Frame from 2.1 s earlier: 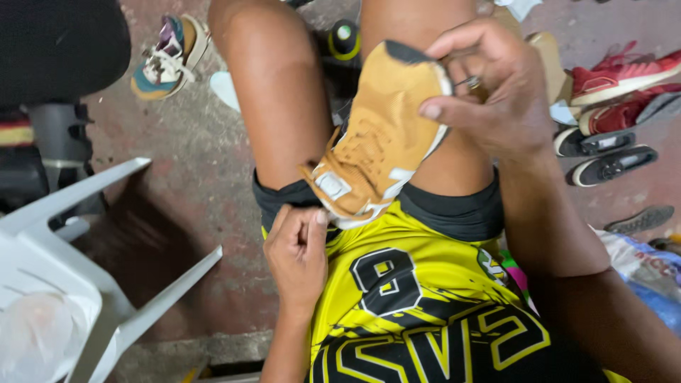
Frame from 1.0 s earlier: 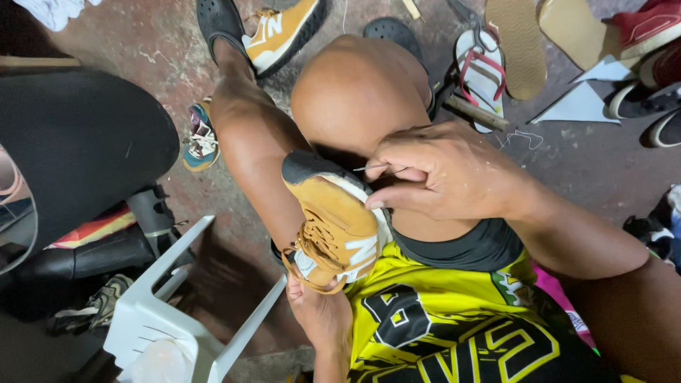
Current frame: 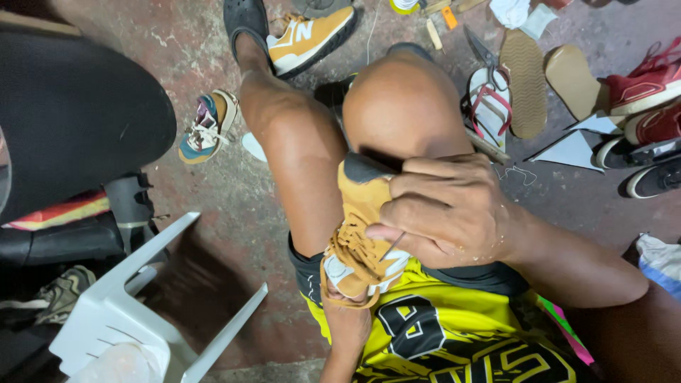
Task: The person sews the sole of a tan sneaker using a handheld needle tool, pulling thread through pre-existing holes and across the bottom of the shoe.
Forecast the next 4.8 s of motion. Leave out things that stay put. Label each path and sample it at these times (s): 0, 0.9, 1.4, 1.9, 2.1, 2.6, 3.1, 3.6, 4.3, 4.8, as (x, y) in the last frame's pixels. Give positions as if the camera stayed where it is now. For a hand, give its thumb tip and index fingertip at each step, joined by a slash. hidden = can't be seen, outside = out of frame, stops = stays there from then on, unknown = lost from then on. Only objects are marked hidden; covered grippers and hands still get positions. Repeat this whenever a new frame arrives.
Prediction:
tan sneaker with black sole: (364, 229) (399, 225) (395, 195) (358, 232) (351, 232) (355, 227) (377, 225) (400, 225) (419, 224) (409, 218)
brass-handled sewing awl: (398, 239) (502, 123) (558, 144) (380, 248) (372, 254) (374, 250) (403, 243) (441, 220) (518, 181) (583, 148)
black sewing thread: hidden hidden (424, 173) hidden hidden hidden hidden (445, 189) stops
left hand: (370, 276)/(351, 257) (254, 274)/(260, 268) (440, 200)/(343, 114) (374, 289)/(320, 156) (368, 291)/(317, 157) (388, 289)/(328, 166) (397, 272)/(364, 165) (424, 251)/(396, 149) (452, 255)/(430, 144) (357, 259)/(345, 218)
right hand: (374, 233)/(397, 218) (498, 105)/(503, 126) (574, 119)/(535, 123) (404, 250)/(380, 236) (402, 256)/(370, 242) (427, 265)/(389, 242) (465, 280)/(418, 240) (500, 264)/(459, 215) (515, 255)/(497, 238) (428, 339)/(412, 289)

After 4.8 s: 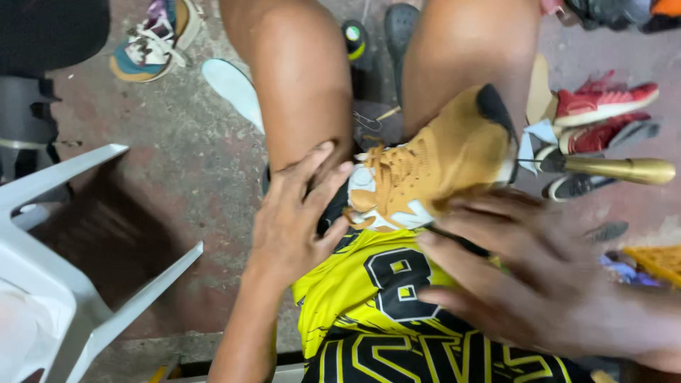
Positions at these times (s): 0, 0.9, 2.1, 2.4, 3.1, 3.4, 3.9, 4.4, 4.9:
tan sneaker with black sole: (436, 165) (458, 163) (464, 165) (468, 148) (477, 133) (460, 135) (418, 147) (410, 164) (421, 151)
brass-handled sewing awl: (601, 168) (601, 168) (601, 168) (601, 168) (601, 168) (601, 168) (601, 168) (541, 121) (546, 111)
left hand: (342, 219)/(344, 167) (262, 201)/(243, 184) (397, 59)/(372, 52) (387, 211)/(389, 191) (354, 206)/(369, 212) (378, 192)/(376, 195) (432, 160)/(440, 144) (420, 157)/(430, 143) (442, 129)/(454, 113)
right hand: (435, 299)/(437, 240) (465, 148)/(463, 141) (455, 154)/(474, 143) (438, 147)/(454, 134) (420, 175)/(430, 154) (391, 188)/(417, 174) (499, 266)/(497, 211) (546, 126)/(523, 119) (581, 145)/(547, 114)

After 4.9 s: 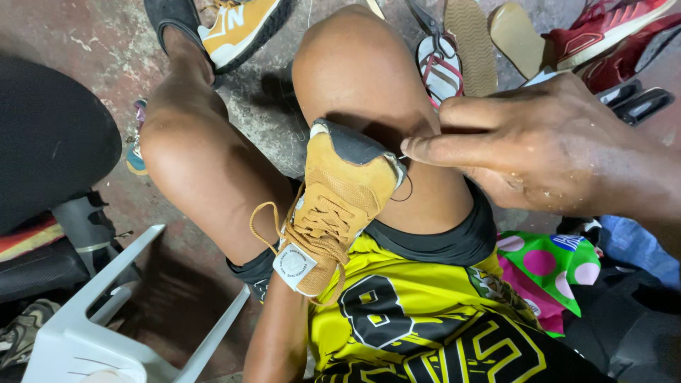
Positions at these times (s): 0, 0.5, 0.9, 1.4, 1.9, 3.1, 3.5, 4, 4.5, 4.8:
tan sneaker with black sole: (340, 202) (332, 202) (327, 208) (327, 211) (326, 220) (320, 222) (323, 227) (341, 192) (339, 178) (344, 205)
brass-handled sewing awl: (404, 156) (380, 157) (373, 152) (384, 143) hidden (410, 198) (410, 199) (501, 180) (543, 169) (575, 144)
black sewing thread: (410, 189) (410, 189) (410, 189) (403, 205) (385, 157) (294, 273) (317, 269) (419, 213) (408, 207) (398, 184)
left hand: (354, 175)/(367, 152) (349, 185)/(364, 161) (348, 198)/(362, 174) (352, 201)/(367, 176) (307, 276)/(321, 248) (286, 268)/(264, 265) (318, 276)/(297, 263) (387, 229)/(416, 166) (381, 228)/(423, 147) (383, 208)/(361, 143)
right hand: (476, 160)/(421, 148) (446, 151)/(395, 146) (414, 162)/(390, 140) (389, 168)/(419, 114) (432, 129)/(483, 78) (382, 219)/(353, 198) (384, 214)/(383, 211) (479, 216)/(473, 220) (472, 191)/(468, 179) (484, 158)/(484, 137)

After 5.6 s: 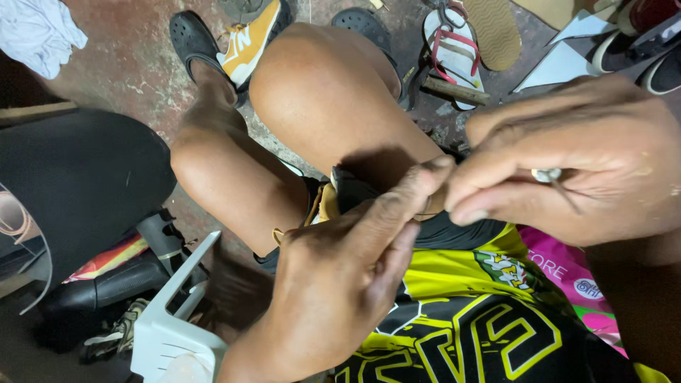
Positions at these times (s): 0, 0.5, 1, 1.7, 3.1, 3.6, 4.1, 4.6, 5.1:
tan sneaker with black sole: (340, 202) (341, 198) (340, 192) (367, 204) (339, 225) (336, 192) (345, 196) (330, 193) (339, 198)
brass-handled sewing awl: (549, 174) (550, 170) (516, 161) (459, 106) (449, 161) (426, 122) (434, 121) (413, 120) (420, 124)
black sewing thread: hidden hidden (430, 169) hidden (404, 168) (346, 222) (312, 253) hidden hidden
left hand: (418, 225)/(425, 153) (393, 239)/(415, 161) (397, 218)/(395, 154) (388, 189)/(385, 150) (262, 278)/(232, 254) (316, 268)/(319, 267) (321, 254)/(316, 279) (312, 281)/(315, 286) (361, 266)/(355, 254)
right hand: (460, 207)/(457, 188) (448, 200)/(446, 178) (436, 179)/(449, 161) (423, 139)/(438, 134) (426, 193)/(406, 130) (400, 156)/(387, 101) (402, 155)/(395, 103) (386, 152)/(388, 106) (390, 153)/(386, 102)

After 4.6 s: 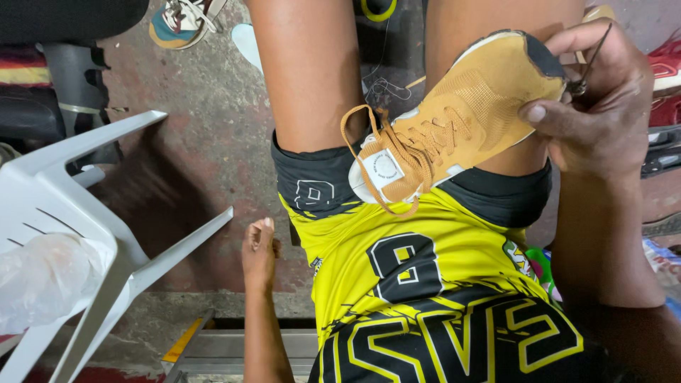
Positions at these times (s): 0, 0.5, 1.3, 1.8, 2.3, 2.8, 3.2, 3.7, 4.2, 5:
tan sneaker with black sole: (458, 119) (466, 129) (458, 136) (412, 147) (354, 167) (359, 170) (363, 172) (403, 175) (494, 138) (437, 117)
brass-handled sewing awl: (578, 87) (583, 95) (558, 105) (532, 121) (556, 166) (595, 128) (549, 172) (562, 133) (638, 63) (433, 124)
black sewing thread: hidden hidden hidden hidden (512, 160) (531, 141) (540, 133) (553, 120) (570, 104) hidden
left hand: (269, 225)/(268, 233) (389, 221)/(396, 205) (312, 209)/(334, 194) (361, 191)/(363, 178) (344, 192)/(330, 164) (336, 190)/(325, 161) (363, 210)/(352, 183) (347, 219)/(356, 204) (523, 178)/(469, 30) (429, 189)/(432, 35)
right hand: (521, 109)/(550, 64) (526, 111)/(553, 58) (500, 140)/(520, 73) (470, 153)/(493, 85) (510, 203)/(524, 86) (558, 138)/(555, 143) (506, 175)/(517, 177) (510, 135)/(521, 147) (618, 77)/(574, 124) (465, 154)/(446, 128)

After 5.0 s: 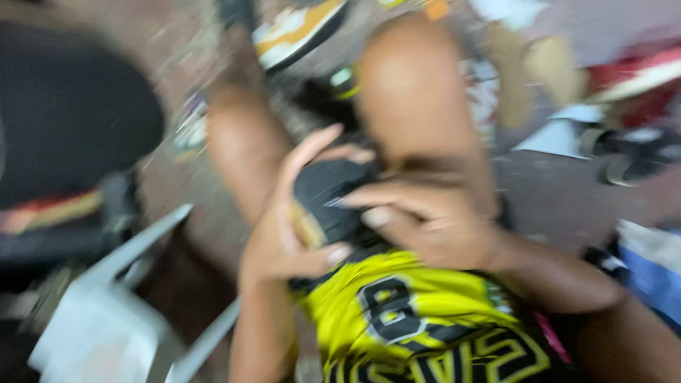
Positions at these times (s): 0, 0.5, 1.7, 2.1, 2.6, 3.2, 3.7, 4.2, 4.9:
tan sneaker with black sole: (332, 202) (311, 136) (321, 221) (290, 287) (290, 281) (305, 255) (326, 258) (353, 240) (374, 241)
brass-handled sewing awl: (340, 202) (337, 143) (384, 123) (349, 120) (300, 278) (304, 269) (349, 257) (389, 217) hidden
left hand: (342, 257)/(319, 143) (372, 187)/(331, 119) (288, 223)/(283, 144) (254, 316)/(258, 208) (292, 329)/(279, 223) (328, 299)/(292, 203) (343, 280)/(319, 194) (375, 253)/(343, 167) (405, 239)/(375, 161)
right hand: (372, 218)/(351, 203) (359, 165)/(348, 151) (360, 146)/(338, 122) (361, 131)/(346, 115) (334, 278)/(300, 275) (349, 274)/(303, 269) (404, 275)/(361, 252) (451, 238)/(413, 217) (479, 233)/(457, 221)

